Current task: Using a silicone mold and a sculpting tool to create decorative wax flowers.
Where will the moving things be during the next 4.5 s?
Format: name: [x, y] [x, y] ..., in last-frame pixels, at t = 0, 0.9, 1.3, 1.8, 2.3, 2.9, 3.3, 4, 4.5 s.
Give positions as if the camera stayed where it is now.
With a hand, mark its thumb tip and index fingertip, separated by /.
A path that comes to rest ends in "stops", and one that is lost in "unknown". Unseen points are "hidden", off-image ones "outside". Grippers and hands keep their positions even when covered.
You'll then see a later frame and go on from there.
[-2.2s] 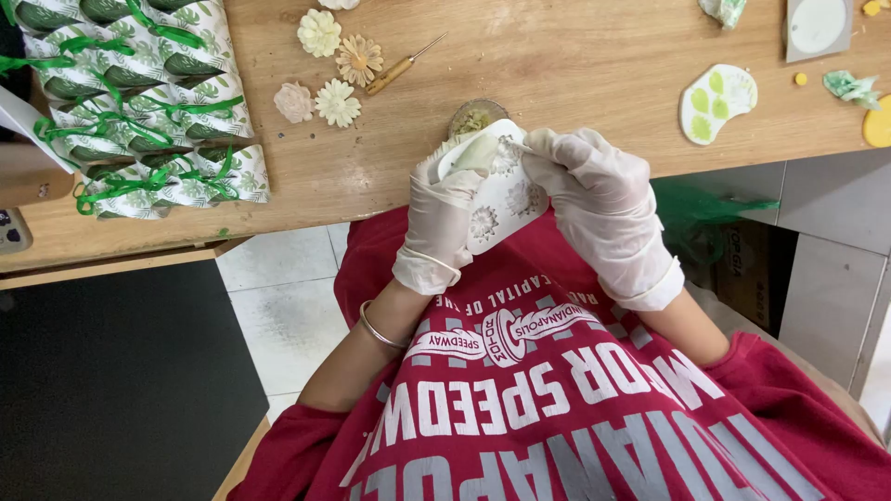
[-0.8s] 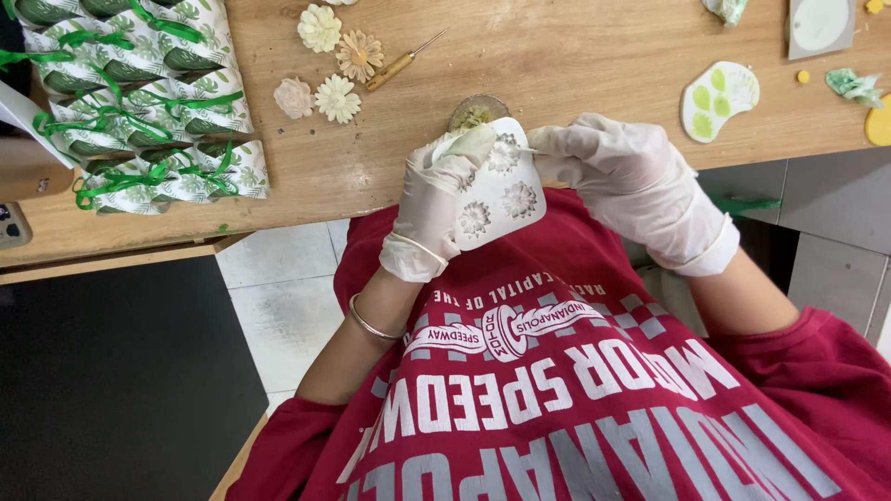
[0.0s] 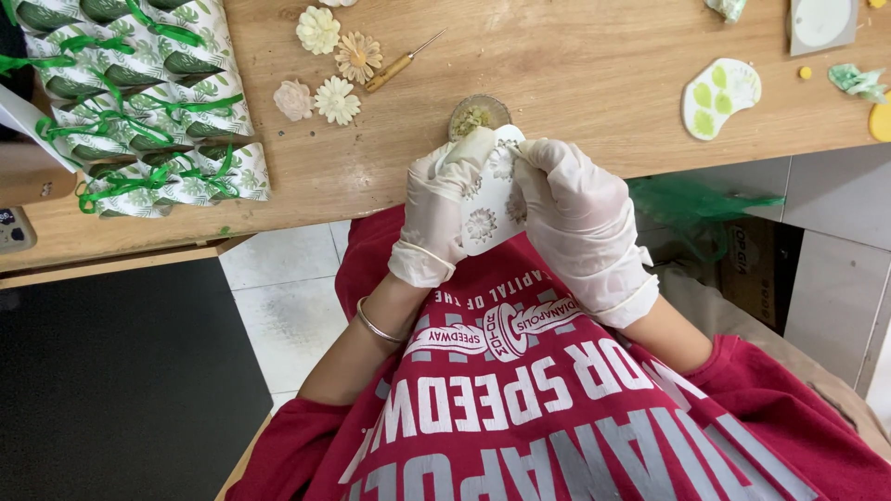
white silicone flower mold: [491, 192] [492, 167] [499, 167] [498, 171] [492, 169] [490, 166] [494, 175] [497, 177] [496, 185]
left hand: [478, 142]/[498, 143] [472, 134]/[475, 124] [484, 168]/[477, 134] [483, 167]/[485, 129] [473, 156]/[479, 137] [483, 171]/[479, 135] [477, 164]/[486, 138] [483, 185]/[486, 150] [478, 172]/[489, 142]
right hand: [522, 165]/[527, 158] [545, 158]/[545, 147] [520, 162]/[532, 159] [523, 159]/[525, 156] [514, 157]/[516, 146] [510, 150]/[518, 147] [511, 158]/[516, 158] [515, 156]/[521, 151] [519, 172]/[523, 156]

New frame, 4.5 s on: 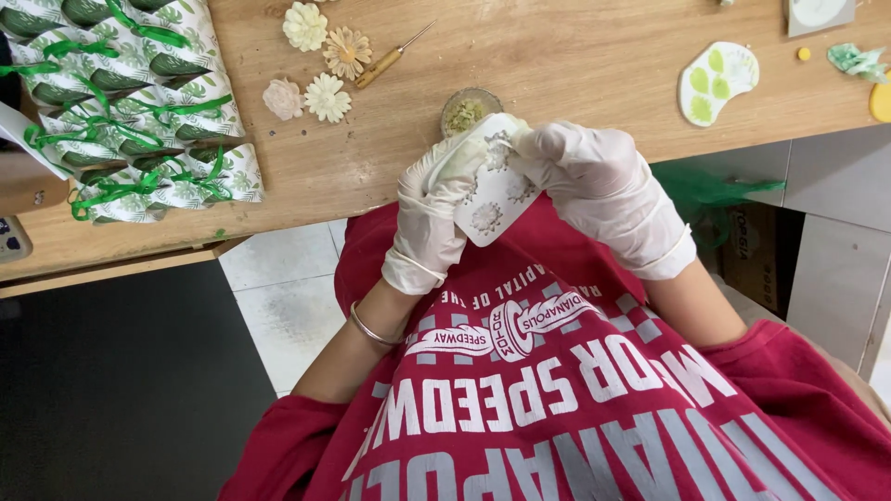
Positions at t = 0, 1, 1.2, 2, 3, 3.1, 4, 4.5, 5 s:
white silicone flower mold: [493, 180] [494, 163] [494, 169] [499, 182] [503, 176] [503, 174] [468, 102] [508, 88] [483, 130]
yellow sculpting tool with white tips: hidden hidden hidden [521, 152] hidden hidden [503, 119] [521, 122] [543, 126]
left hand: [474, 167]/[484, 136] [488, 169]/[490, 122] [469, 187]/[482, 137] [464, 153]/[481, 146] [462, 202]/[487, 140] [463, 200]/[486, 139] [477, 102]/[468, 70] [501, 91]/[488, 68] [476, 112]/[464, 102]
right hand: [516, 166]/[519, 149] [519, 145]/[532, 146] [512, 148]/[521, 145] [527, 164]/[522, 153] [521, 173]/[529, 163] [516, 156]/[524, 155] [500, 125]/[506, 129] [512, 122]/[513, 129] [532, 128]/[531, 116]

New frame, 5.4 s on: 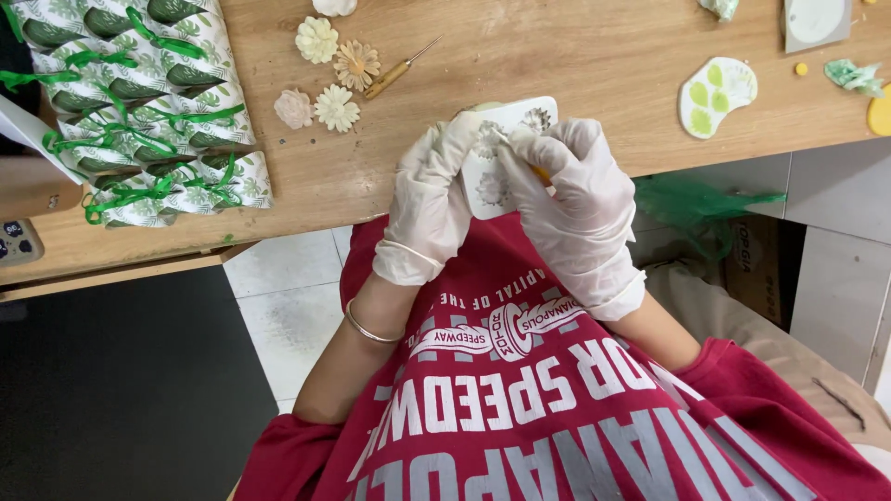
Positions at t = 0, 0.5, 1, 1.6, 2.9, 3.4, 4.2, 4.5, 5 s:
white silicone flower mold: [501, 153] [498, 162] [500, 186] [494, 175] [500, 185] [497, 186] [510, 170] [513, 151] [517, 155]
yellow sculpting tool with white tips: [540, 173] [534, 160] [586, 153] [584, 179] [588, 146] [592, 180] [579, 166] [563, 192] [555, 184]
left hand: [457, 130]/[472, 117] [473, 130]/[489, 123] [489, 134]/[494, 139] [474, 130]/[483, 149] [472, 132]/[485, 144] [479, 136]/[486, 149] [466, 125]/[485, 140] [470, 129]/[478, 131] [484, 139]/[486, 151]
right hand: [507, 150]/[519, 144] [510, 152]/[520, 141] [513, 158]/[516, 143] [511, 147]/[512, 139] [512, 157]/[517, 136] [523, 157]/[515, 140] [530, 146]/[538, 128] [521, 164]/[530, 153] [524, 167]/[528, 149]

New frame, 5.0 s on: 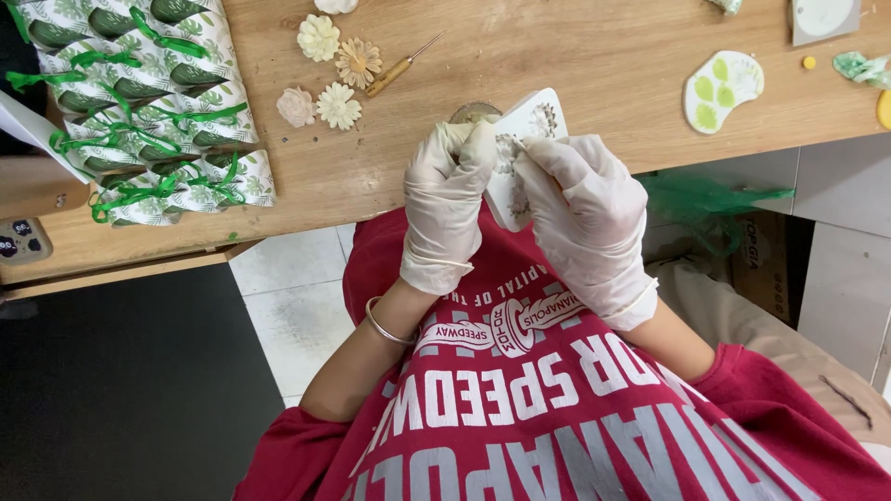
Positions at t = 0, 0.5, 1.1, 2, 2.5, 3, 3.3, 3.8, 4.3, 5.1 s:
white silicone flower mold: [518, 153] [516, 158] [516, 151] [524, 146] [524, 157] [504, 136] [460, 116] [484, 111] [504, 113] [505, 139]
yellow sculpting tool with white tips: [557, 182] [537, 164] [556, 180] [590, 166] [609, 158] [538, 137] [565, 136] [571, 162] [539, 156] [597, 122]
left hand: [485, 137]/[487, 149] [478, 141]/[481, 153] [477, 140]/[484, 151] [488, 140]/[496, 143] [495, 137]/[490, 160] [467, 119]/[469, 140] [432, 98]/[431, 128] [433, 112]/[431, 113] [459, 123]/[450, 130] [469, 134]/[454, 141]
right hand: [526, 165]/[529, 147] [514, 171]/[517, 156] [520, 157]/[528, 152] [529, 170]/[528, 156] [531, 154]/[538, 162] [531, 145]/[539, 137] [507, 140]/[500, 136] [519, 142]/[525, 118] [502, 139]/[503, 128] [536, 147]/[515, 144]

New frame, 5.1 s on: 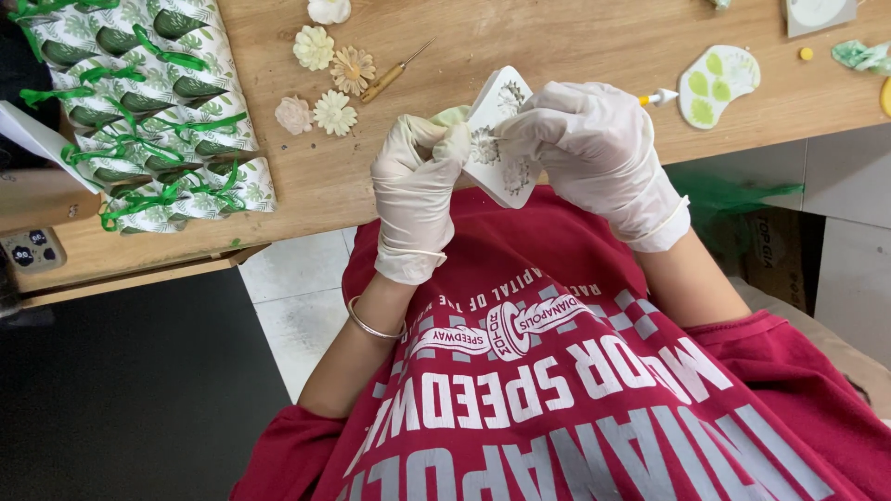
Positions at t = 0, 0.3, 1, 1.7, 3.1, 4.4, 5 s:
white silicone flower mold: [498, 138] [472, 115] [437, 109] [484, 106] [487, 123] [483, 98] [486, 99]
yellow sculpting tool with white tips: [588, 118] [533, 107] [598, 159] [533, 161] [547, 120] [544, 154] [548, 162]
left hand: [463, 133]/[448, 140] [426, 119]/[417, 133] [404, 136]/[374, 77] [450, 140]/[420, 82] [447, 144]/[422, 105] [440, 119]/[408, 119] [440, 121]/[427, 105]
right hand: [529, 145]/[508, 141] [518, 115]/[524, 113] [535, 161]/[529, 155] [490, 143]/[493, 137] [506, 139]/[516, 127] [485, 155]/[501, 140] [488, 151]/[482, 133]

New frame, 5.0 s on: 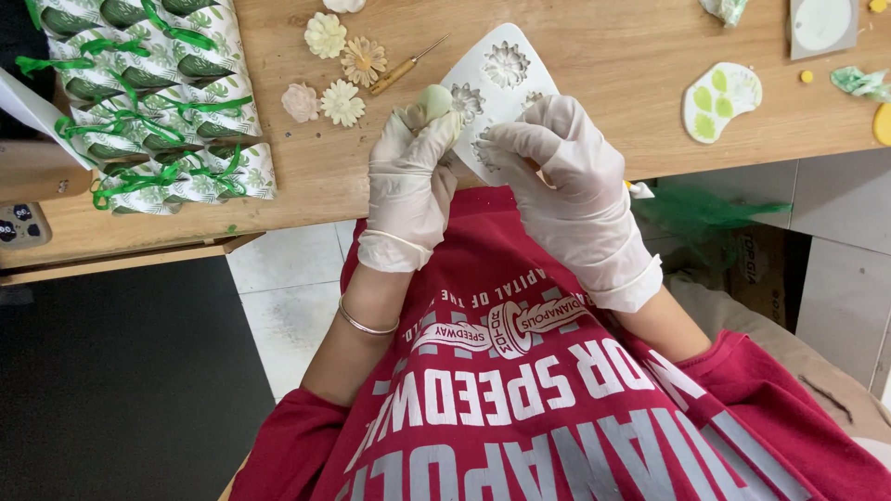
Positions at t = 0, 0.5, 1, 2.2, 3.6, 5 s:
white silicone flower mold: [498, 102] [504, 86] [496, 82] [474, 94] [490, 135] [467, 106]
yellow sculpting tool with white tips: [561, 167] [581, 178] [554, 166] [608, 130] [566, 113] [581, 173]
left hand: [451, 121]/[439, 105] [460, 125]/[432, 129] [462, 129]/[436, 130] [471, 132]/[435, 128] [462, 160]/[430, 144] [464, 140]/[414, 156]
right hand: [500, 154]/[497, 135] [513, 152]/[502, 129] [512, 139]/[520, 126] [520, 139]/[522, 121] [530, 160]/[531, 143] [500, 140]/[499, 129]

